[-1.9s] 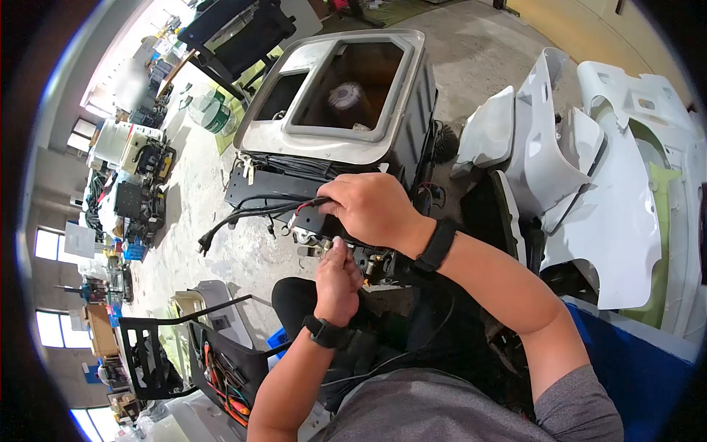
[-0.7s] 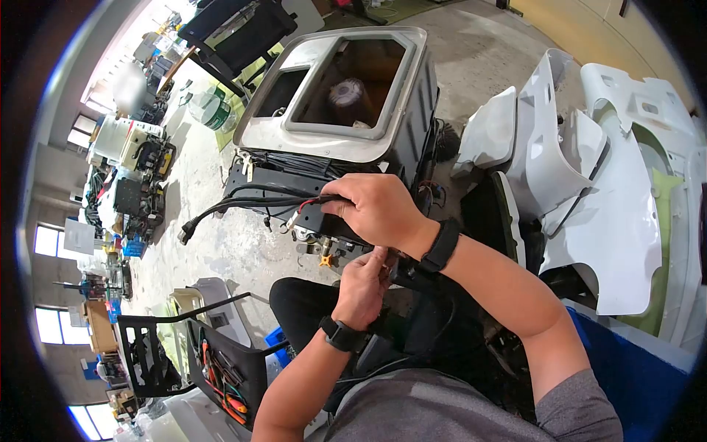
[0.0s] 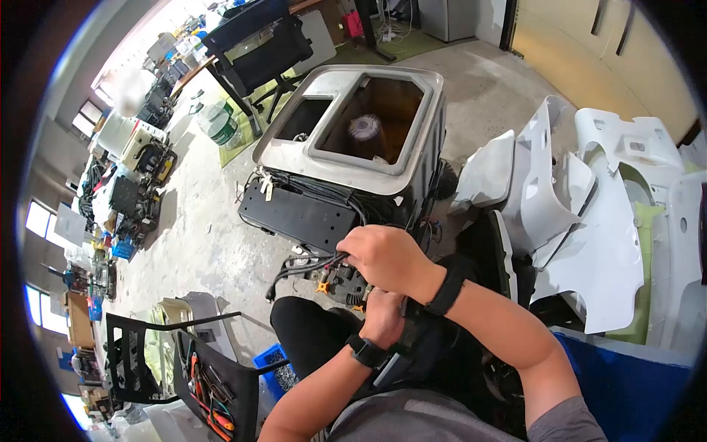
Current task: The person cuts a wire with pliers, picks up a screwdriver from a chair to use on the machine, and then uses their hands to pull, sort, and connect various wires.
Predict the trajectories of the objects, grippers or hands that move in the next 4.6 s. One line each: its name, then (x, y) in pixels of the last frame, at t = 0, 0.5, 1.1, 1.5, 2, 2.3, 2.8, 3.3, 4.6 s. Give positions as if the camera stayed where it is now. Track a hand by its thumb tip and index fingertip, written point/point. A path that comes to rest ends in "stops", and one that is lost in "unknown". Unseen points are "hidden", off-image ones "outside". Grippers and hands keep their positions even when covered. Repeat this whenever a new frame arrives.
bundle of black cables: (329, 261) (353, 252) (353, 252) (353, 252) (353, 252) (353, 252) (351, 246) (351, 244) (345, 246)
thin black wire with white tip: hidden (396, 271) (401, 274) (388, 282) (374, 286) (375, 276) (376, 255) (369, 253) (356, 241)
left hand: (409, 284)/(412, 273) (397, 275)/(411, 278) (392, 278)/(406, 282) (365, 281)/(369, 281) (368, 291)/(368, 287) (376, 304)/(377, 293) (334, 263)/(332, 245) (332, 258)/(332, 242) (351, 254)/(350, 240)
right hand: (349, 261)/(347, 250) (396, 282)/(402, 277) (406, 281)/(411, 275) (408, 296)/(407, 286) (386, 295)/(389, 286) (373, 301)/(373, 294) (381, 258)/(376, 251) (376, 252)/(373, 244) (359, 243)/(363, 237)

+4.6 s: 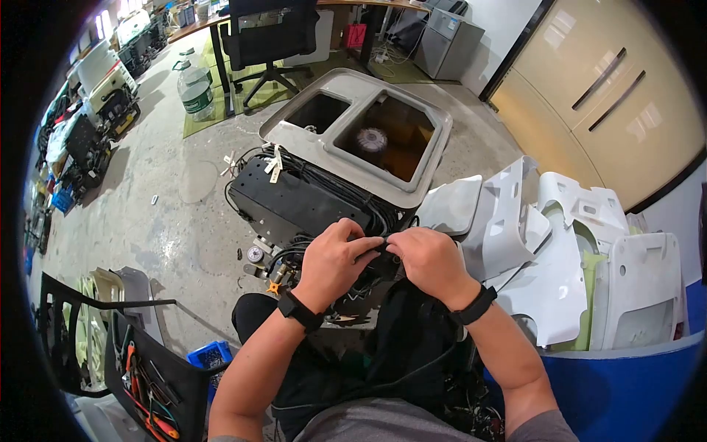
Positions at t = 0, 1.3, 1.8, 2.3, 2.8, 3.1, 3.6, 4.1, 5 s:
right hand: (393, 245)/(397, 241) (394, 239)/(389, 255) (389, 243)/(394, 252) (391, 256)/(384, 251) (376, 244)/(384, 250) (379, 254)/(384, 249) (393, 253)/(395, 247) (396, 256)/(400, 253) (392, 253)/(399, 251)

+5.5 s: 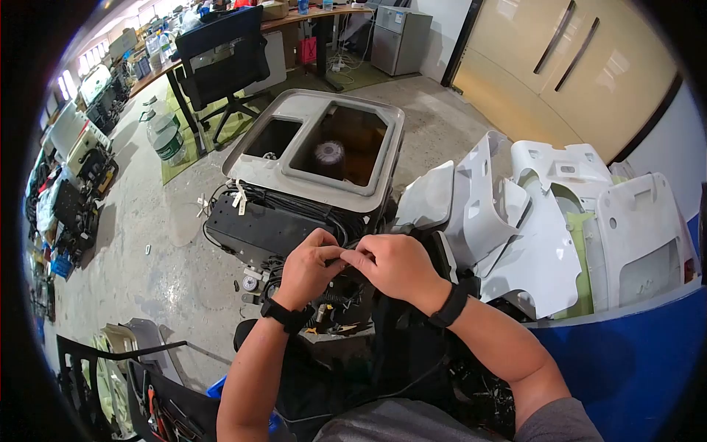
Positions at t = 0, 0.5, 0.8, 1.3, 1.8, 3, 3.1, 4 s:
right hand: (347, 260)/(365, 259) (351, 269)/(365, 265) (358, 266)/(367, 265) (354, 259)/(373, 257) (352, 263)/(364, 265) (344, 266)/(355, 281) (349, 270)/(361, 277) (351, 261)/(370, 268)

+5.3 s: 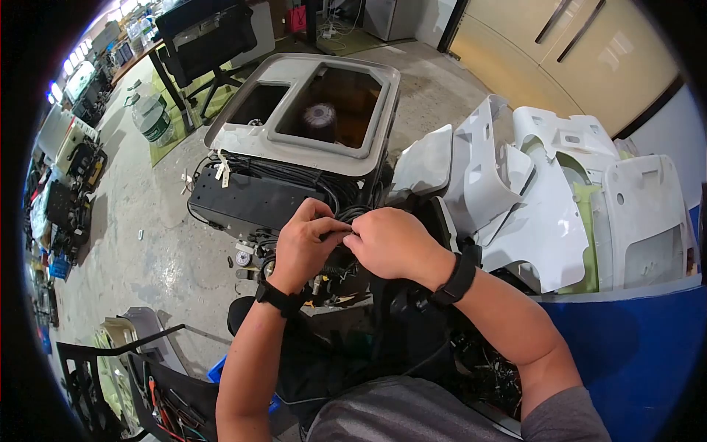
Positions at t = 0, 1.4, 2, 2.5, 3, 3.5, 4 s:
right hand: (347, 239)/(365, 243) (346, 240)/(361, 234) (359, 230)/(362, 228) (349, 222)/(375, 233) (348, 237)/(344, 232) (350, 234)/(352, 226) (345, 225)/(354, 218)

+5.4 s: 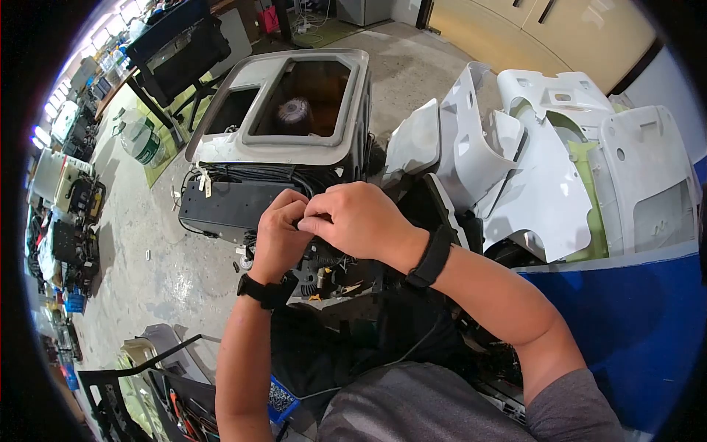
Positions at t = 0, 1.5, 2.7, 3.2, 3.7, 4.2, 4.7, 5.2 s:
thin black wire with white tip: hidden (322, 226) (317, 228) (324, 263) (339, 269) hidden hidden hidden
short black sleeve piece: hidden (275, 268) (278, 270) (242, 282) (227, 300) (258, 354) hidden hidden
left hand: (317, 224)/(312, 214) (293, 273)/(284, 269) (296, 278)/(286, 272) (254, 284)/(256, 282) (232, 308)/(243, 303) (273, 358)/(271, 347) (259, 388)/(263, 387) (275, 417)/(281, 416)
right hand: (305, 228)/(316, 217) (326, 241)/(323, 235) (325, 241)/(317, 234) (329, 277)/(327, 261) (346, 275)/(345, 273) (269, 347)/(273, 347) (255, 378)/(260, 379) (252, 376)/(256, 377)

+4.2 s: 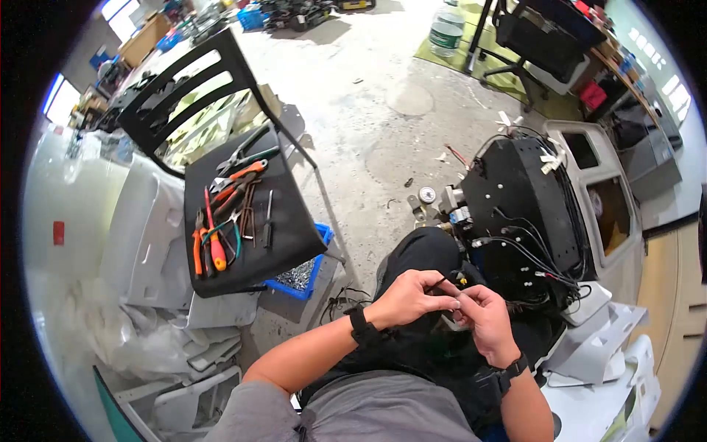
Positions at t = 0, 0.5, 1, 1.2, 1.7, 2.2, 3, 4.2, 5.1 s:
bundle of black cables: (532, 259) (532, 259) (532, 259) (532, 259) (532, 259) (532, 259) (533, 281) stops
left hand: (453, 305)/(454, 295) (365, 285)/(364, 287) (283, 286)/(288, 292) (307, 288)/(313, 293) (442, 297)/(437, 298) (549, 324)/(547, 318) (554, 293)/(569, 290) unknown
right hand: (460, 296)/(455, 298) (400, 287)/(393, 290) (411, 287)/(405, 289) (419, 287)/(410, 289) (483, 304)/(482, 288) (553, 341)/(554, 337) (590, 343)/(588, 342) unknown

